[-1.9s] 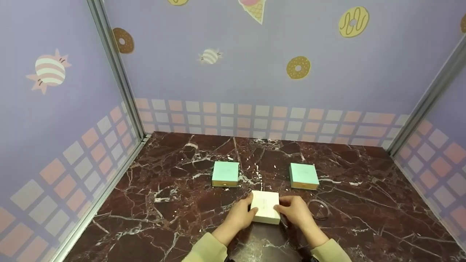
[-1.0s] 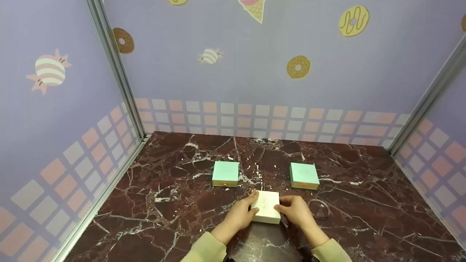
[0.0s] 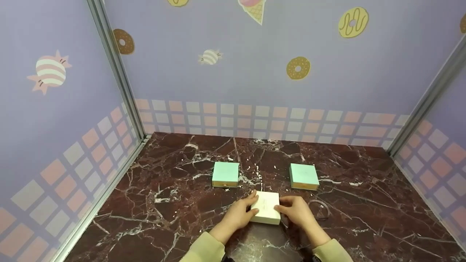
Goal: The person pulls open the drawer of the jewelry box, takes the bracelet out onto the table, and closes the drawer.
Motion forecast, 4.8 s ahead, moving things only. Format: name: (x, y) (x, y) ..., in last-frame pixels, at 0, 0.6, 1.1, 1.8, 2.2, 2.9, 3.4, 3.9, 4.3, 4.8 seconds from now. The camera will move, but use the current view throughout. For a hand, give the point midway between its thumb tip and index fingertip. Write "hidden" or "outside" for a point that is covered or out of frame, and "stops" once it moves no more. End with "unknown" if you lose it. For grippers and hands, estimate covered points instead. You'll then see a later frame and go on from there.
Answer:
right hand: (274, 200) (278, 199) (276, 204) (277, 205) (278, 206) (280, 206) (282, 207) (284, 207) (287, 207) (291, 207)

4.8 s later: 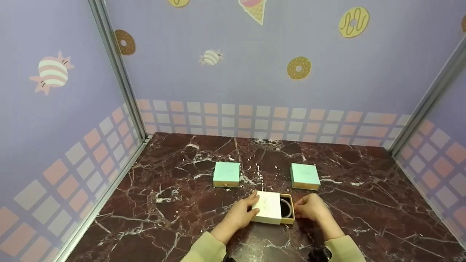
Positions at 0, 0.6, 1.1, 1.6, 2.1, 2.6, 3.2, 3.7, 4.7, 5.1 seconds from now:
right hand: (292, 207) (295, 206) (297, 206) (300, 207) (301, 207) (302, 207) (301, 207) (302, 193) (288, 197) (287, 198)

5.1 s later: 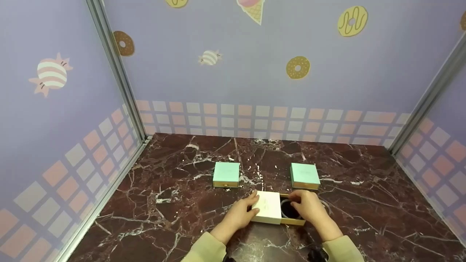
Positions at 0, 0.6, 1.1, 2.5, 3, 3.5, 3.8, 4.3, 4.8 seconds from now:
pale translucent bangle bracelet: (291, 209) (292, 208) (293, 207) (294, 206) (294, 205) (295, 203) (296, 202) (309, 204) (325, 203)
right hand: (287, 198) (288, 195) (290, 194) (295, 194) (296, 194) (297, 193) (298, 192) (310, 194) (325, 195)

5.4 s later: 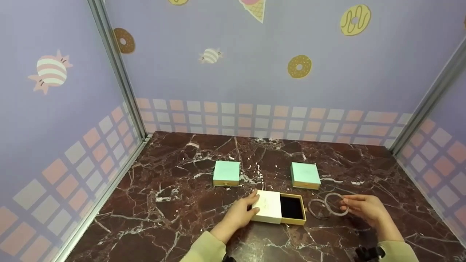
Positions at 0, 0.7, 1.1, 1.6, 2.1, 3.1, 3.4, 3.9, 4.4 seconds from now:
right hand: (337, 197) (347, 199) (346, 201) (347, 200) (347, 202) (347, 203) (347, 204) (347, 204) (350, 196)

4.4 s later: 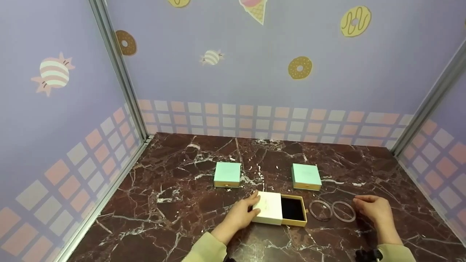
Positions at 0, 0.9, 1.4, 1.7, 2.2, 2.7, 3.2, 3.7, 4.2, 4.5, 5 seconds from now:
right hand: (351, 197) (339, 193) (329, 196) (322, 198) (313, 201) (309, 202) (305, 203) (302, 204) stops

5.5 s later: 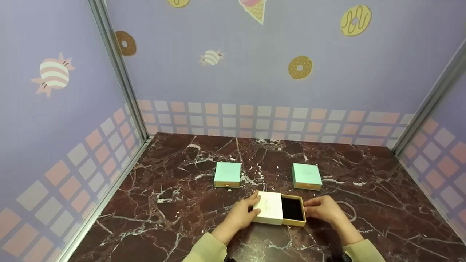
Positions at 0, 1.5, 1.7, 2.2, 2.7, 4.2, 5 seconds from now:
right hand: (299, 206) (297, 205) (297, 205) (296, 205) (294, 205) (289, 205) (286, 204)

